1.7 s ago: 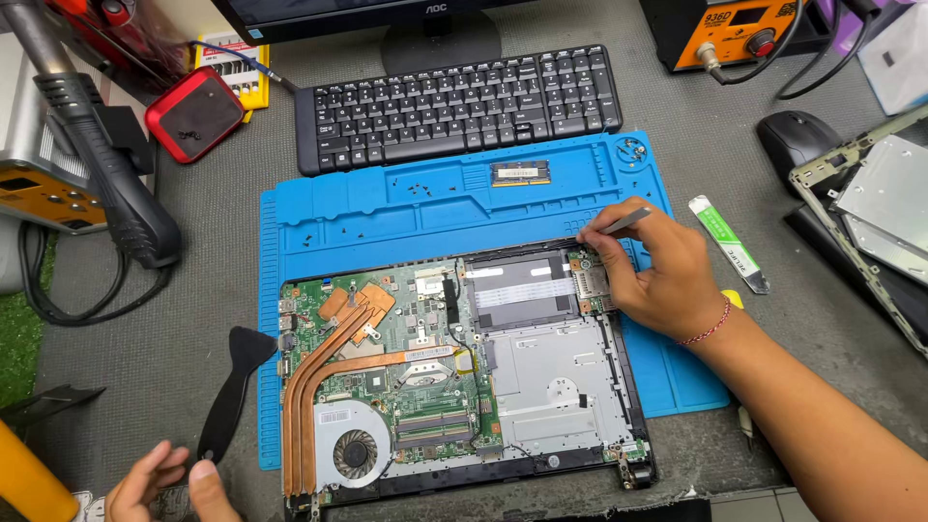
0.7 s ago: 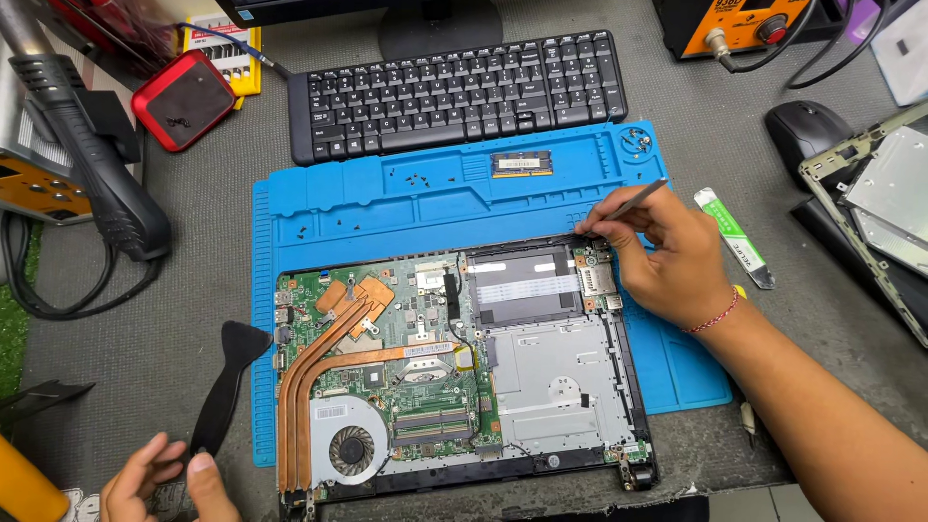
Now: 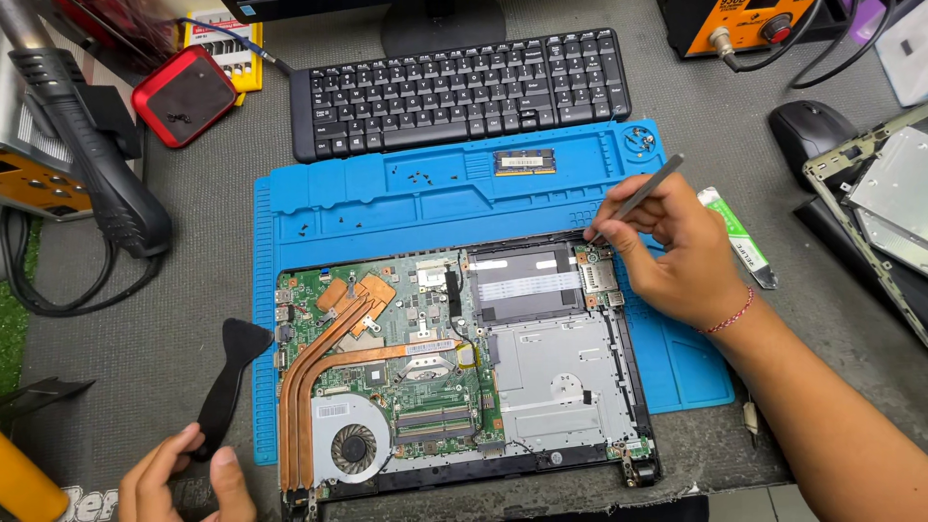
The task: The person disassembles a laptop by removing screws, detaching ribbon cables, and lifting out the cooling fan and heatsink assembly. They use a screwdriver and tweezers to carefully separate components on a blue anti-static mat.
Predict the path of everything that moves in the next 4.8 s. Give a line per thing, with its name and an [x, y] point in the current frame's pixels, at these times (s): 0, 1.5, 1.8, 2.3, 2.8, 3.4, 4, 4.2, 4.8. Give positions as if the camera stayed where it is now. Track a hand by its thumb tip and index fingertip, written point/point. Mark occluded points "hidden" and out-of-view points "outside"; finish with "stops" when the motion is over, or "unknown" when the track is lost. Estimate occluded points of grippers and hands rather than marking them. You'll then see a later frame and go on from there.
metal tweezers: [637, 199] [632, 212] [627, 215] [623, 220] [635, 212] [642, 209] [643, 208] [645, 207] [632, 209]
right hand: [606, 227]/[618, 199] [606, 228]/[610, 213] [601, 231]/[608, 219] [604, 233]/[609, 228] [609, 230]/[615, 218] [609, 227]/[621, 215] [612, 224]/[622, 213] [610, 227]/[623, 214] [605, 228]/[613, 210]

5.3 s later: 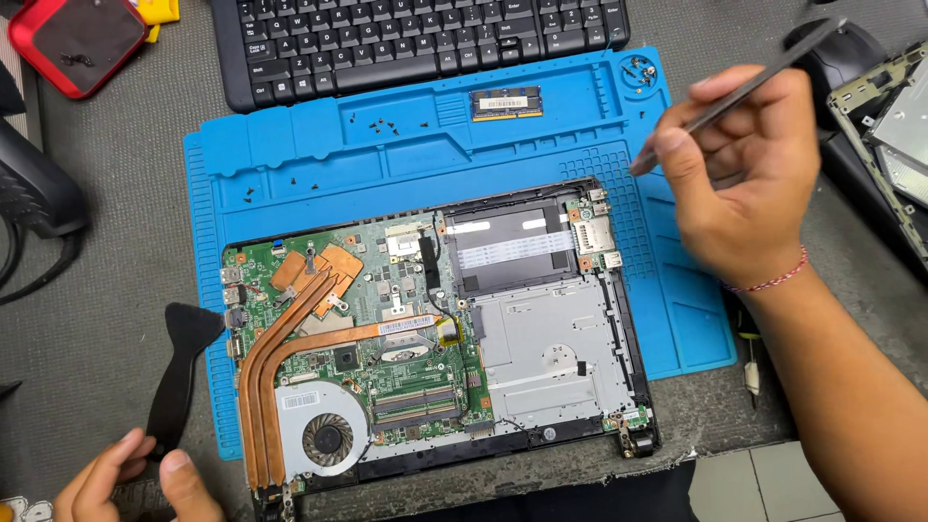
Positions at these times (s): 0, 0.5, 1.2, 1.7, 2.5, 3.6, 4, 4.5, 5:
metal tweezers: [740, 94] [690, 119] [669, 148] [674, 147] [663, 156] [648, 165] [653, 165] [666, 170] [667, 172]
left hand: [168, 448]/[131, 436] [170, 445]/[130, 435] [168, 448]/[131, 436] [169, 448]/[130, 436] [167, 450]/[131, 438] [563, 305]/[552, 221] [586, 288]/[570, 204] [603, 278]/[566, 192] [607, 281]/[568, 197]
right hand: [672, 124]/[709, 103] [617, 166]/[670, 135] [594, 183]/[644, 159] [598, 171]/[651, 155] [593, 176]/[639, 167] [620, 275]/[669, 210] stops

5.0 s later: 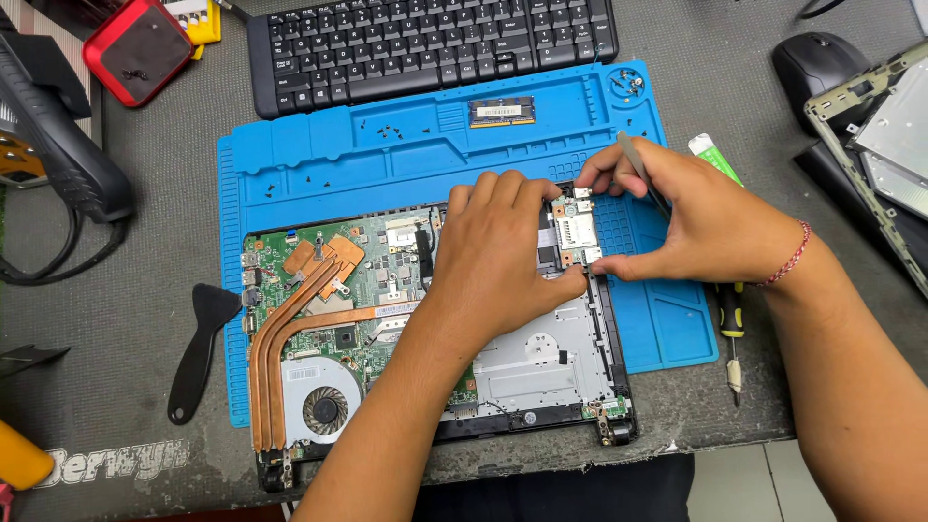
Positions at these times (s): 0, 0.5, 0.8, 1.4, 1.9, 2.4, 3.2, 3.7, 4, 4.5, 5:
metal tweezers: [641, 171] [646, 176] [632, 156] [598, 186] [594, 180] [601, 156] [632, 149] [646, 151] [644, 153] [626, 196] [629, 175]
small green port circuit board: [576, 231] [566, 232] [554, 232] [554, 232] [553, 233] [552, 233] [566, 231] [576, 230] [575, 231] [573, 233] [544, 244]
left hand: [589, 273]/[554, 196] [583, 274]/[550, 192] [561, 278]/[544, 195] [560, 277]/[542, 199] [560, 277]/[539, 198] [561, 277]/[540, 196] [577, 278]/[551, 196] [597, 283]/[562, 192] [578, 280]/[549, 196] [571, 265]/[545, 190] [567, 283]/[541, 186]
right hand: [598, 270]/[646, 203] [580, 278]/[642, 201] [607, 200]/[614, 184] [583, 212]/[581, 202] [588, 198]/[602, 199] [594, 190]/[615, 191] [596, 195]/[639, 185] [583, 214]/[648, 187] [588, 218]/[637, 194] [594, 281]/[639, 229] [594, 240]/[624, 216]

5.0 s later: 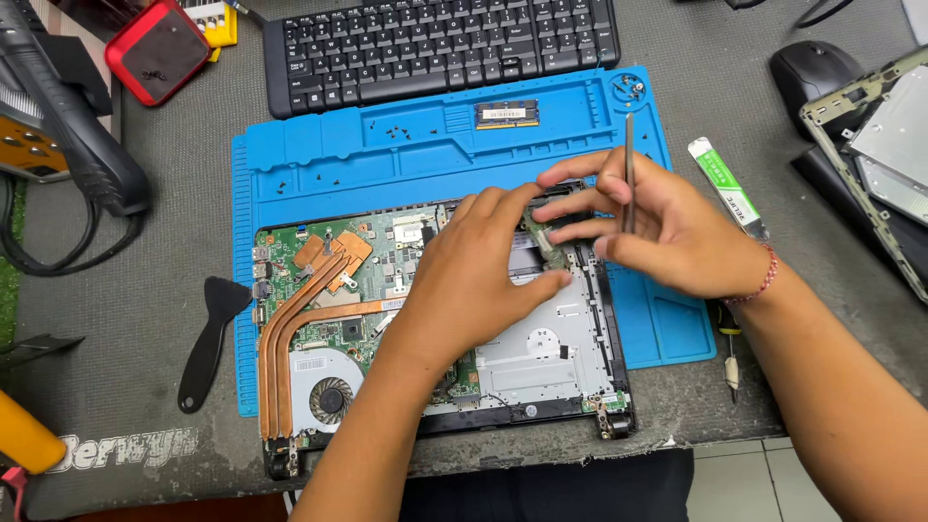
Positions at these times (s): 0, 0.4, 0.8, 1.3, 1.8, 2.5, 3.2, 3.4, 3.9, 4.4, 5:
metal tweezers: [629, 174] [692, 109] [629, 160] [592, 178] [585, 176] [606, 170] [607, 195] [607, 199] [608, 197] [615, 192] [602, 216]
small green port circuit board: [547, 239] [532, 239] [528, 242] [531, 242] [529, 243] [526, 236] [529, 236] [527, 236] [528, 231] [526, 223] [525, 224]
left hand: [569, 278]/[545, 185] [531, 278]/[526, 196] [523, 283]/[519, 206] [527, 283]/[517, 212] [526, 283]/[517, 210] [517, 275]/[521, 221] [522, 275]/[519, 225] [521, 273]/[516, 223] [524, 270]/[517, 222] [519, 262]/[505, 224] [518, 260]/[506, 214]
right hand: [595, 237]/[624, 213] [692, 130]/[686, 152] [633, 146]/[611, 164] [569, 186]/[576, 186] [563, 179]/[573, 181] [587, 161]/[599, 171] [590, 186]/[608, 198] [589, 190]/[610, 206] [603, 187]/[598, 197] [615, 178]/[604, 189] [550, 246]/[613, 240]

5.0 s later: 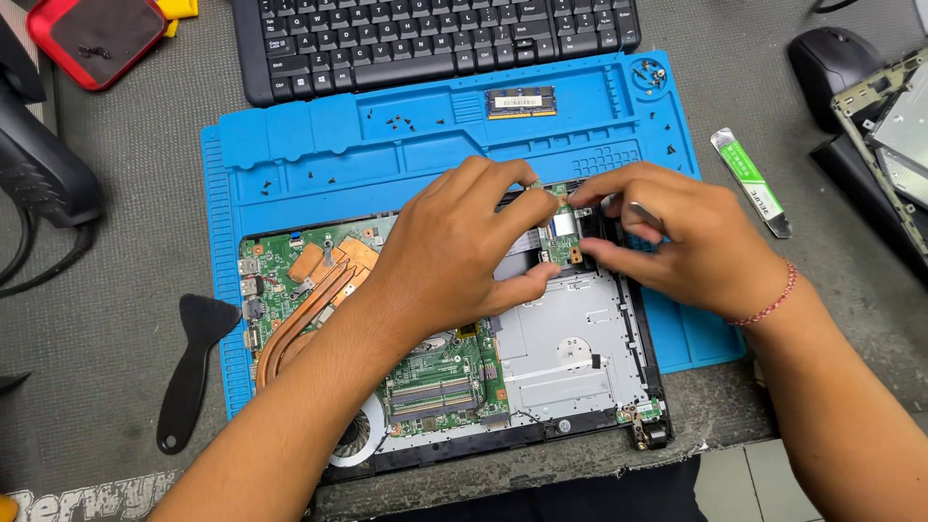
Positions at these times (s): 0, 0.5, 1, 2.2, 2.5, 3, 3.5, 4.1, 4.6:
metal tweezers: [647, 216] [630, 211] [641, 210] [627, 188] [626, 193] [630, 190] [631, 189] [627, 196] [623, 193]
small green port circuit board: [560, 226] [546, 230] [539, 230] [535, 242] [537, 247] [539, 242] [541, 236] [542, 238] [539, 248]
white flat ribbon cable: [564, 225] [553, 229] [548, 229] [540, 245] [544, 249] [544, 243] [550, 242] [552, 247] [542, 247]
left hand: [550, 265]/[541, 215] [537, 268]/[524, 218] [529, 270]/[524, 219] [524, 286]/[525, 204] [528, 299]/[531, 204] [527, 295]/[548, 201] [536, 288]/[533, 231] [532, 290]/[534, 234] [541, 306]/[564, 200]
right hand: [583, 248]/[662, 244] [568, 240]/[638, 239] [566, 247]/[643, 237] [564, 234]/[627, 222] [568, 238]/[626, 229] [566, 240]/[629, 231] [569, 233]/[627, 227] [570, 237]/[629, 231] [554, 245]/[623, 232]

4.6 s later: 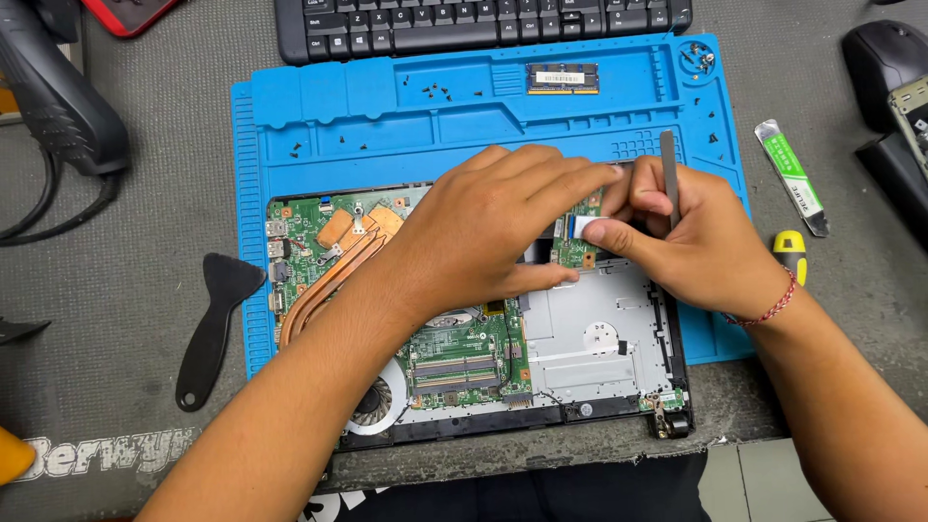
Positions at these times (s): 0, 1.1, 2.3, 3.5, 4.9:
metal tweezers: [670, 177] [659, 169] [672, 170] [769, 276] [926, 229]
small green port circuit board: [577, 229] [575, 237] [542, 213] [649, 308] [881, 260]
white flat ribbon cable: [584, 226] [583, 232] [581, 226] hidden [546, 206]
left hand: [571, 289]/[609, 179] [555, 286]/[602, 201] [531, 260]/[569, 158] [602, 320]/[805, 334] [224, 324]/[265, 325]
right hand: [591, 227]/[666, 218] [591, 235]/[658, 212] [607, 230]/[668, 208] [625, 317]/[651, 276] [875, 273]/[927, 283]

